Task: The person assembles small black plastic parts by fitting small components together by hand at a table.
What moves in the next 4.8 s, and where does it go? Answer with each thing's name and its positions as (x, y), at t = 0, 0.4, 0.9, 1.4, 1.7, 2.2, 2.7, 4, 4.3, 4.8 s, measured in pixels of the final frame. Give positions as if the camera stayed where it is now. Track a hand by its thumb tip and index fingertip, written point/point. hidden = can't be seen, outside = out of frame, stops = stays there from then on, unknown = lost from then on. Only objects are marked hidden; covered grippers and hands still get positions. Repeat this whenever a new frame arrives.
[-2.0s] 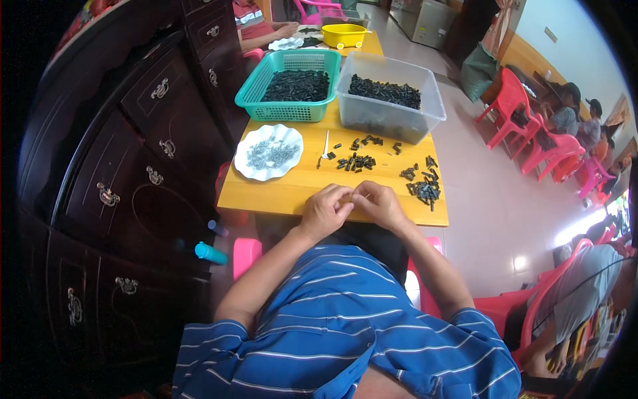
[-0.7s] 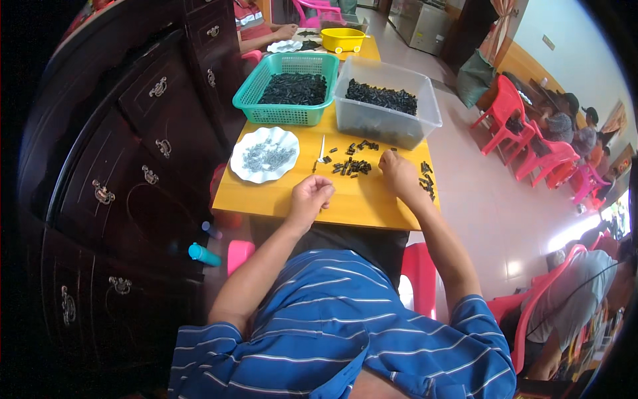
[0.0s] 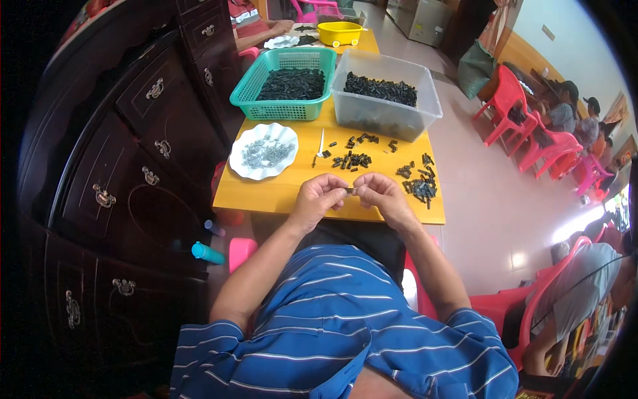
small black plastic housing: (348, 190) (348, 192) (348, 193) (347, 193) (348, 193) (349, 192) (348, 195) (337, 182) (338, 184) (348, 195)
small black plastic cap: hidden hidden hidden hidden hidden hidden hidden (356, 168) (355, 169) (354, 196)
right hand: (360, 188)/(356, 186) (357, 195)/(356, 192) (357, 196)/(356, 194) (355, 199)/(354, 197) (358, 195)/(356, 191) (355, 197)/(354, 194) (355, 197)/(355, 195) (359, 171)/(358, 166) (357, 172)/(359, 169) (358, 196)/(358, 195)

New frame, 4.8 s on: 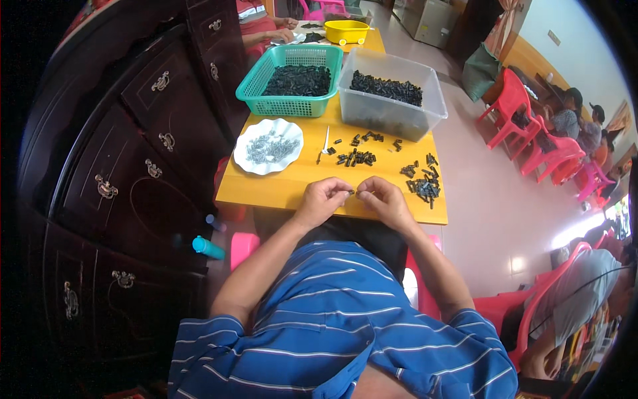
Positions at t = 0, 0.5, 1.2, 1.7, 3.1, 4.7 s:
left hand: (347, 193)/(350, 190) (347, 195)/(349, 193) (347, 195)/(350, 194) (355, 201)/(355, 181) (356, 206)/(357, 190) (357, 175)/(359, 166)
right hand: (361, 194)/(361, 193) (360, 197)/(362, 198) (357, 198)/(356, 196) (361, 194)/(357, 198) (360, 193)/(349, 200) outside

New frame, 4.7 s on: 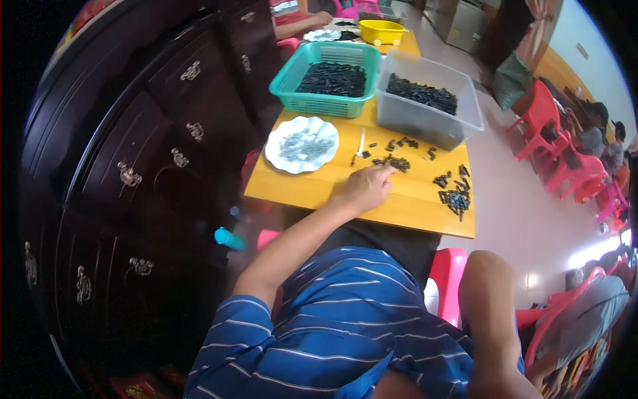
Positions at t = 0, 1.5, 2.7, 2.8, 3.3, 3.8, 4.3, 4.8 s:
left hand: (389, 181)/(392, 173) (387, 185)/(387, 175) (376, 194)/(377, 191) (375, 193)/(376, 191) (383, 201)/(383, 193) (381, 201)/(382, 198) (381, 199)/(380, 198) (375, 192)/(374, 189)
right hand: outside (417, 169)/(420, 167) (422, 157)/(425, 155) (422, 158)/(426, 157) (391, 195)/(391, 201) (388, 196)/(387, 202) (388, 194)/(386, 203) (396, 186)/(394, 194)

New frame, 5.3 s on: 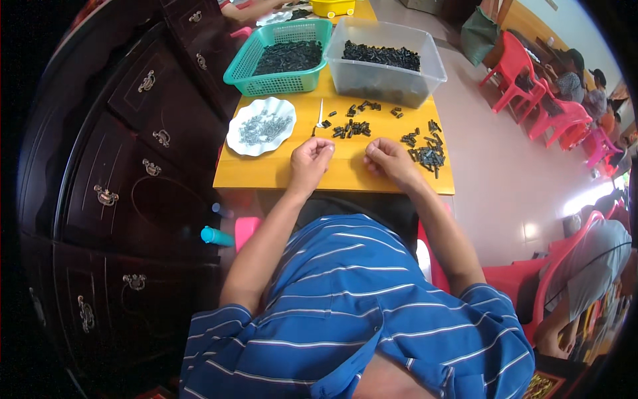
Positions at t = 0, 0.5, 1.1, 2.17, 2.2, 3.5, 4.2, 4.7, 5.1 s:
small black plastic housing: (351, 161) (351, 160) (349, 163) (351, 159) (351, 159) (352, 164) (348, 157) (341, 151) (341, 149)
left hand: (332, 147)/(333, 148) (351, 166)/(351, 157) (347, 165)/(346, 162) (342, 153)/(345, 150) (341, 153)/(345, 150) (350, 166)/(350, 162) (347, 162)/(348, 157) (337, 154)/(341, 149) (338, 154)/(342, 149)
right hand: (368, 145)/(368, 155) (357, 157)/(356, 166) (354, 161)/(355, 166) (365, 153)/(364, 152) (365, 153)/(363, 152) (359, 167)/(359, 165) (372, 145)/(373, 145) (367, 134)/(371, 128) (369, 133)/(372, 127)

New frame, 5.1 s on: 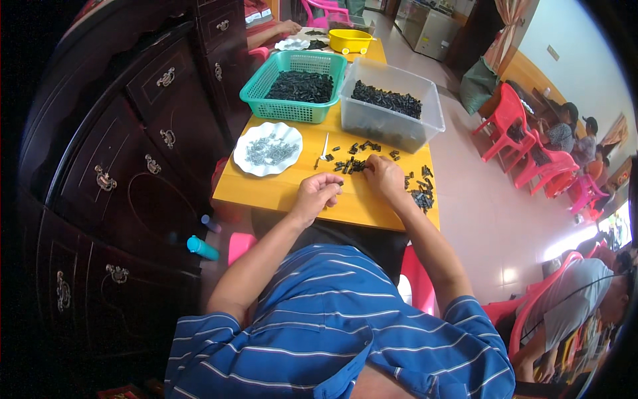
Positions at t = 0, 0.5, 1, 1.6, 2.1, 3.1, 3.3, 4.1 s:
small black plastic housing: (341, 183) (342, 182) (341, 184) (344, 186) (348, 191) stops
small black plastic cap: (366, 167) (371, 173) (372, 172) (360, 183) (352, 191) (353, 196) (350, 197) (349, 199)
left hand: (338, 187)/(342, 182) (338, 186)/(342, 182) (338, 186)/(342, 183) (340, 188)/(344, 185) (345, 193)/(348, 190) (352, 201)/(353, 182) stops
right hand: (367, 170)/(370, 166) (374, 176)/(374, 171) (374, 177)/(375, 175) (365, 182)/(361, 181) (355, 192)/(355, 192) (356, 194)/(350, 200) stops

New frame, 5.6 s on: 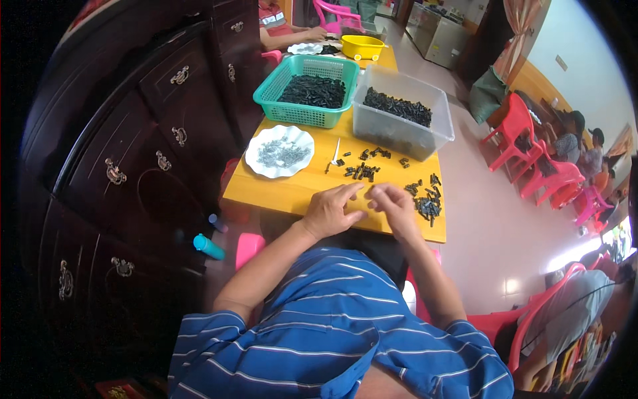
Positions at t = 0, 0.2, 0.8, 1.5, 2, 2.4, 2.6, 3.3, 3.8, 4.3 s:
small black plastic piece: hidden hidden hidden hidden hidden (377, 170) (374, 171) (362, 183) (351, 194) (347, 186)
left hand: (364, 209)/(361, 191) (354, 205)/(355, 197) (341, 197)/(345, 195) (357, 229)/(360, 218) (361, 228)/(362, 217) (356, 226)/(358, 215) (355, 225)/(356, 214) (361, 215)/(357, 206) (352, 202)/(354, 189) (346, 189)/(349, 185)
right hand: (376, 190)/(371, 194) (388, 168)/(387, 168) (371, 165)/(372, 163) (383, 180)/(384, 178) (378, 183)/(380, 181) (377, 181)/(381, 174) (372, 176)/(378, 170) (376, 179)/(379, 177) (357, 192)/(355, 195) (342, 242)/(341, 236)

